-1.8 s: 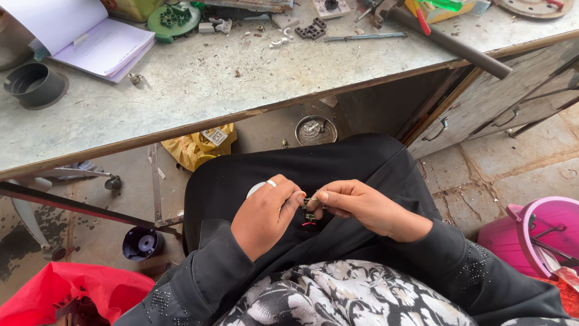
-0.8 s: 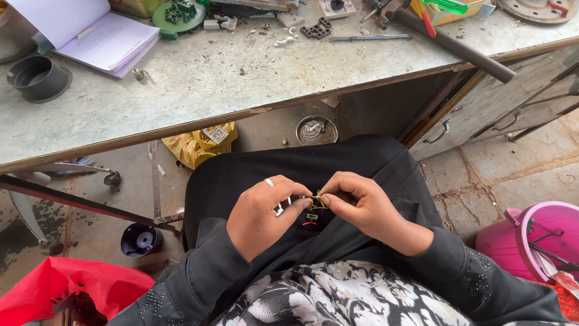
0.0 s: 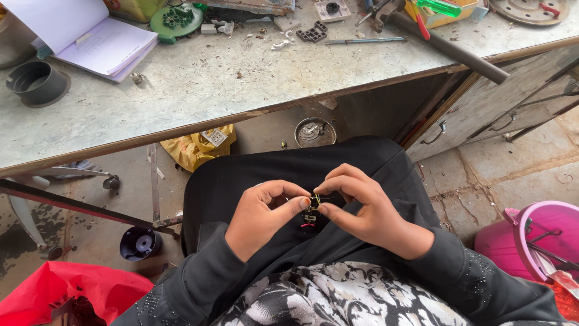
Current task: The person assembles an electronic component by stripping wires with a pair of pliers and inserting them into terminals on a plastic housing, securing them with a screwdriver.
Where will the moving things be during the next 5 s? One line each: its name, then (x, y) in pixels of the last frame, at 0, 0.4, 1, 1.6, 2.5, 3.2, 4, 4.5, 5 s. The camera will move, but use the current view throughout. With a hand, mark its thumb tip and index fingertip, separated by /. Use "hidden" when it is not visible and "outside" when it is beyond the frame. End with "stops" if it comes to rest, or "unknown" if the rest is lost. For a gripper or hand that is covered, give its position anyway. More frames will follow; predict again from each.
left hand: (305, 203)/(308, 198) (303, 206)/(304, 199) (302, 200)/(308, 191) (306, 204)/(314, 204) (294, 185)/(301, 171) (298, 198)/(303, 183) (295, 208)/(298, 193) (309, 244)/(309, 239) (306, 214)/(305, 196)
right hand: (324, 209)/(321, 194) (326, 207)/(326, 201) (332, 191)/(318, 194) (316, 209)/(311, 196) (349, 49)/(336, 38) (347, 84)/(344, 76) (311, 80)/(304, 72) (326, 224)/(321, 198) (326, 205)/(324, 196)

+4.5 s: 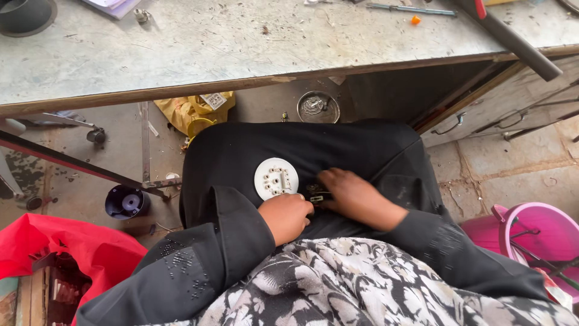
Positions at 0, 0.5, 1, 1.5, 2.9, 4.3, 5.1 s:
short yellow wire sleeve: (325, 182) (325, 182) (325, 182) (325, 182) hidden (322, 187) (335, 176)
left hand: (308, 223)/(308, 218) (310, 192)/(310, 173) (312, 183)/(311, 182) (306, 167)/(308, 159) (295, 194)/(292, 189) (315, 191)/(316, 189) (314, 200)/(313, 200)
right hand: (326, 204)/(324, 177) (331, 185)/(329, 176) (322, 188)/(321, 185) (339, 176)/(328, 175) (329, 195)/(325, 186) (328, 185)/(328, 182) (351, 175)/(359, 174)

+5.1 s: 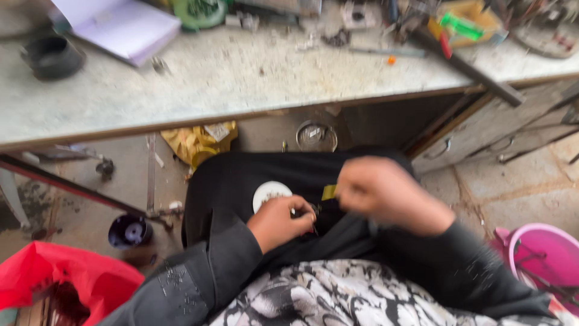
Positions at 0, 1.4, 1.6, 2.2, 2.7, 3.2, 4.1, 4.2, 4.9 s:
short yellow wire sleeve: (329, 192) (398, 67) stops
short thin whitish wire: hidden hidden hidden (299, 186) (315, 195) (313, 196) (319, 187) (322, 186) (324, 186)
left hand: (312, 217)/(311, 217) (301, 214)/(303, 213) (301, 206)/(301, 203) (297, 193)/(299, 193) (311, 195)/(313, 192) (304, 185)/(305, 185) (312, 200)/(308, 178) (314, 199)/(311, 182) (319, 193)/(321, 188)
right hand: (344, 190)/(352, 189) (328, 228)/(327, 222) (325, 219)/(325, 213) (320, 203)/(318, 200) (317, 204)/(315, 203) (318, 205)/(317, 204) (326, 191)/(319, 184) (327, 190)/(319, 183) (334, 184)/(329, 183)

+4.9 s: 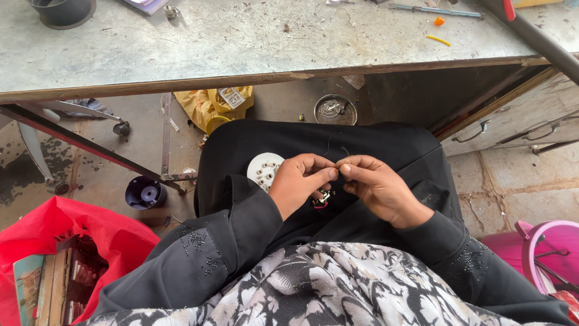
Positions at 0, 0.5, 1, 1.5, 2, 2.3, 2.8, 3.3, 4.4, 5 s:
left hand: (332, 173)/(334, 169) (338, 168)/(340, 169) (341, 178)/(343, 172) (332, 170)/(341, 168) (334, 175)/(340, 170) (333, 174)/(338, 171) (336, 175)/(335, 169) (319, 162)/(325, 160) (326, 170)/(328, 169) (320, 176)/(324, 175)
right hand: (348, 166)/(343, 165) (356, 159)/(350, 160) (356, 161)/(350, 162) (359, 167)/(349, 155) (365, 162)/(357, 160) (361, 164)/(353, 165) (354, 172)/(353, 171) (352, 176)/(353, 175) (348, 179)/(351, 172) (341, 187)/(346, 179)

